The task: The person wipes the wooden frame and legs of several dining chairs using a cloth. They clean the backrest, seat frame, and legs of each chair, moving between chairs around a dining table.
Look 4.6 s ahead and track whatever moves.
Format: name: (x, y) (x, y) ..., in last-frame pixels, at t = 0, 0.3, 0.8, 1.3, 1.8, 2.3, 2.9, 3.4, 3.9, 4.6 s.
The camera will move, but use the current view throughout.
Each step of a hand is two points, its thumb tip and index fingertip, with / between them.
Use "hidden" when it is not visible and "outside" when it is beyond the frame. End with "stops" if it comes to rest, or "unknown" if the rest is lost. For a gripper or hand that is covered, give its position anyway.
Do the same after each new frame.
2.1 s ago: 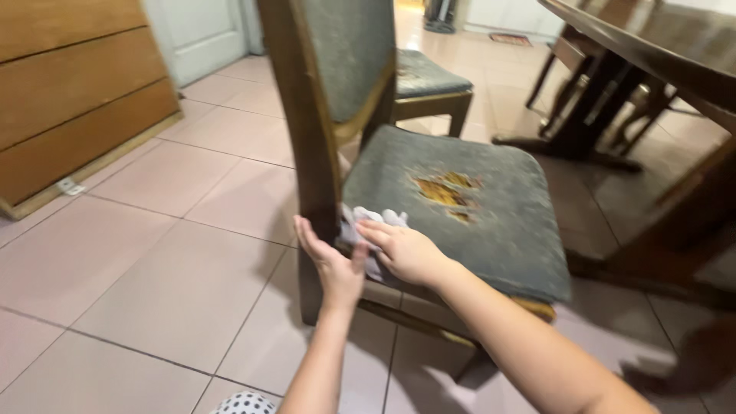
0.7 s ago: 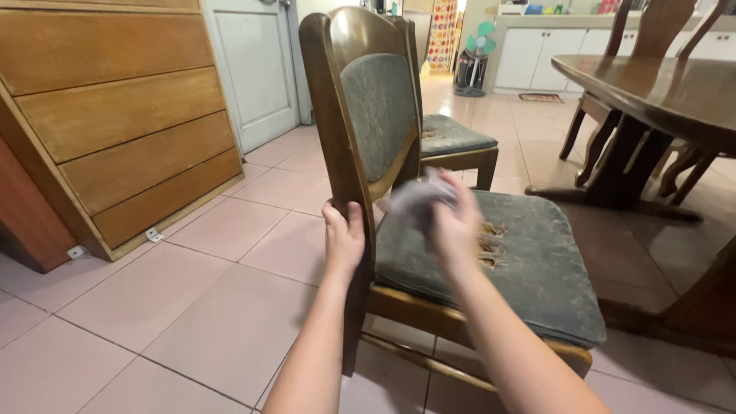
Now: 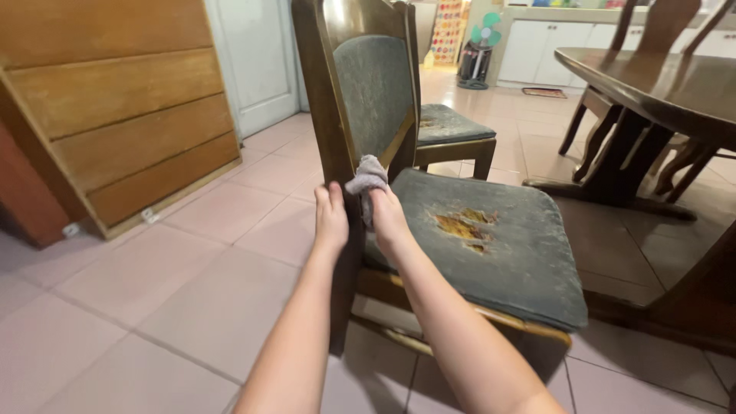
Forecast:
gray cleaning cloth: (368, 181) (362, 204) (413, 151) (402, 192) (420, 151) (427, 71) (390, 95) (385, 75) (409, 112) (411, 117)
left hand: (333, 180)/(332, 181) (338, 184)/(338, 190) (372, 198)/(363, 195) (360, 184)/(362, 184) (368, 168)/(363, 168) (339, 114)/(338, 113) (378, 104)/(377, 106) (405, 98)/(379, 86) (397, 81)/(379, 73) (384, 95)/(375, 76)
right hand: (373, 186)/(362, 176) (368, 207)/(368, 188) (424, 132)/(412, 130) (407, 186)/(403, 164) (431, 151)/(417, 134) (447, 48)/(431, 41) (417, 62)/(398, 57) (404, 79)/(392, 56) (400, 117)/(398, 99) (401, 118)/(406, 100)

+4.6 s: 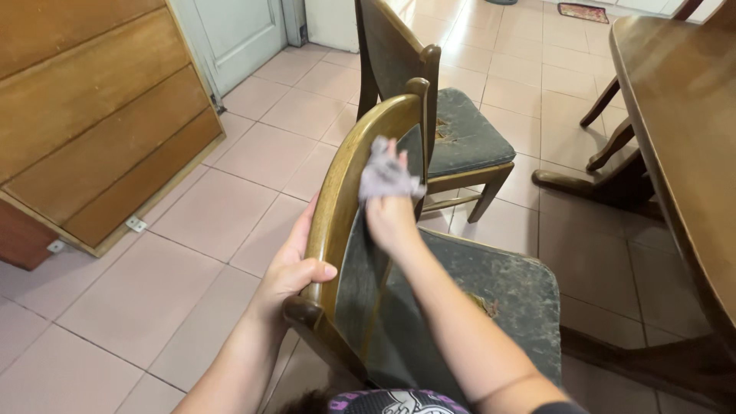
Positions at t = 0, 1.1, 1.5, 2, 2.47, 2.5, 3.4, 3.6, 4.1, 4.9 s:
gray cleaning cloth: (388, 176) (355, 84) (308, 217) (337, 159) (317, 150) (319, 153) outside outside (540, 380) (506, 332)
wooden chair with large seat tear: (420, 287) (420, 287) (420, 287) (420, 287) (420, 287) (420, 287) (418, 288) (416, 288) (397, 273) (376, 290)
left hand: (328, 270)/(329, 193) (323, 272)/(314, 213) (315, 267)/(297, 192) (301, 241)/(313, 192) (231, 278)/(296, 207) (228, 298)/(292, 213) (319, 298)/(287, 254) (324, 304)/(289, 268) (300, 270)/(245, 243) (502, 398)/(495, 366)
right hand: (375, 181)/(382, 152) (378, 91)/(365, 76) (331, 233)/(312, 208) (347, 202)/(328, 158) (335, 161)/(314, 133) (337, 165)/(314, 136) (534, 382)/(547, 379) (536, 375)/(566, 378) (523, 349)/(530, 343) (511, 366)/(519, 337)

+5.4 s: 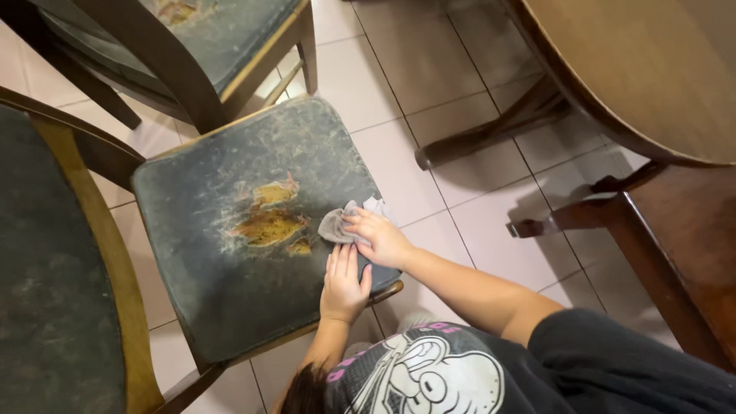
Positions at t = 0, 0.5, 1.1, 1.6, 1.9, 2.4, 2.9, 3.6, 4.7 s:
gray cleaning cloth: (343, 223) (409, 159) (429, 135) (387, 116) (431, 105) (427, 103) (419, 109) (481, 133) (404, 102)
left hand: (368, 270)/(354, 248) (327, 218)/(329, 212) (375, 138)/(372, 131) (375, 132)/(367, 125) (371, 126)/(366, 120) (366, 120)/(362, 116) (381, 109)/(378, 107) (384, 118)/(383, 113) (384, 112)/(381, 104)
right hand: (363, 243)/(348, 229) (423, 146)/(410, 140) (443, 124)/(433, 121) (379, 127)/(377, 117) (421, 103)/(425, 97) (422, 93)/(428, 102) (423, 114)/(422, 110) (487, 126)/(493, 125) (395, 108)/(396, 99)

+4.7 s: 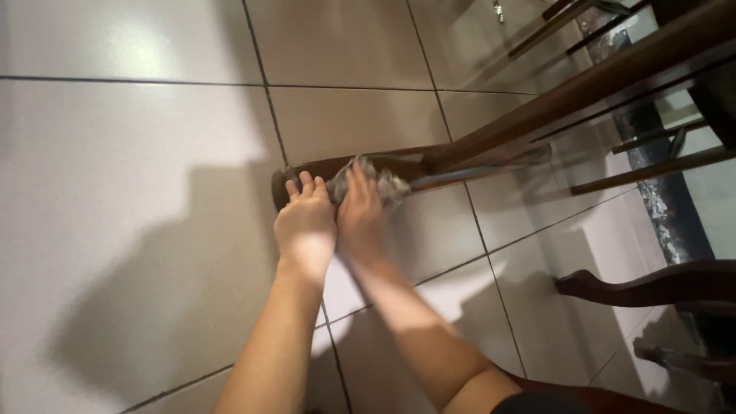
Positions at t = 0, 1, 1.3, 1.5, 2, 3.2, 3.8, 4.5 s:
gray cleaning cloth: (374, 182) outside (473, 5) outside (426, 54) (399, 79) (338, 139) (402, 107)
left hand: (326, 201)/(315, 174) (305, 184)/(290, 158) (296, 184)/(284, 159) (289, 181)/(280, 158) (278, 174)/(275, 156) (285, 188)/(280, 164) (305, 210)/(274, 176) (356, 273)/(305, 254)
right hand: (351, 193)/(353, 171) outside (457, 25)/outside outside (442, 26)/(451, 12) (359, 83)/(361, 76) (339, 137)/(330, 125) (392, 104)/(401, 85)

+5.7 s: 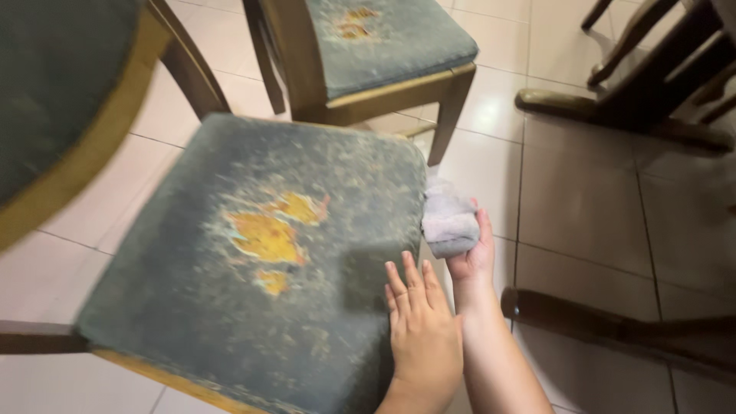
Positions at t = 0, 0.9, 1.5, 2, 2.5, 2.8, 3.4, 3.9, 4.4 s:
gray cleaning cloth: (449, 219) (353, 104) outside outside outside outside outside outside outside
left hand: (460, 319)/(422, 263) outside outside outside outside unknown
right hand: (481, 211)/(469, 197) (411, 100)/(392, 33) outside outside outside outside outside outside outside

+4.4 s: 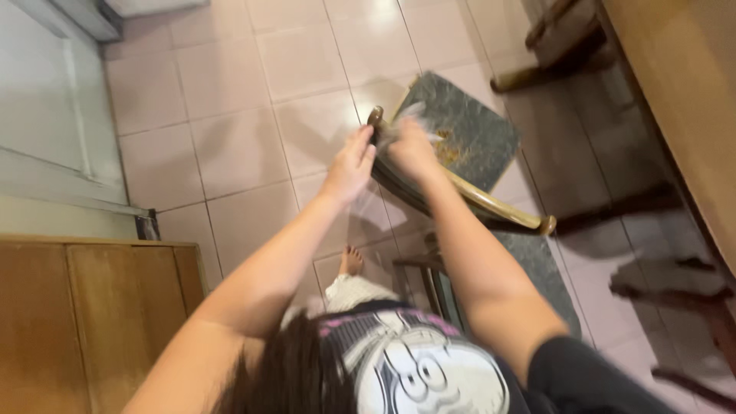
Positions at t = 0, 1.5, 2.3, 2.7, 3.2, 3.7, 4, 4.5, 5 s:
gray cleaning cloth: (403, 129) (432, 181) (399, 147) (465, 187) (429, 156) (452, 188) (414, 155) (446, 175) (453, 190)
wooden chair with smaller seat tear: (449, 155) (431, 152) (427, 145) (425, 140) (436, 142) (432, 148) (436, 138) (433, 144) (425, 142)
left hand: (372, 142)/(369, 120) (361, 140)/(379, 128) (349, 108)/(368, 89) (353, 107)/(374, 90) (384, 133)/(390, 105) (407, 161)/(400, 153) (404, 139)/(408, 124) (402, 171)/(408, 151) (403, 153)/(403, 101)
right hand: (406, 110)/(418, 103) (435, 205)/(436, 176) (373, 124)/(376, 120) (449, 197)/(460, 183) (392, 143)/(407, 146) (432, 171)/(430, 188) (409, 158)/(411, 168) (419, 155)/(422, 160) (456, 175)/(453, 190)

